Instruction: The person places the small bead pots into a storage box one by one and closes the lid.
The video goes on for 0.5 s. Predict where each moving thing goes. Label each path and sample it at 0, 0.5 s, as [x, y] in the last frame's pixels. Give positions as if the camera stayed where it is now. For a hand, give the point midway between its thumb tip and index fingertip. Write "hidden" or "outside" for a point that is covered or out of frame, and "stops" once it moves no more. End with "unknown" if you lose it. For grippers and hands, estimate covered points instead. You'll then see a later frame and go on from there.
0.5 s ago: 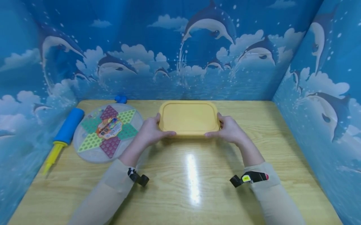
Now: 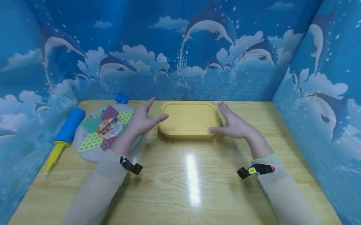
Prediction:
left hand: [162, 108] [168, 116]

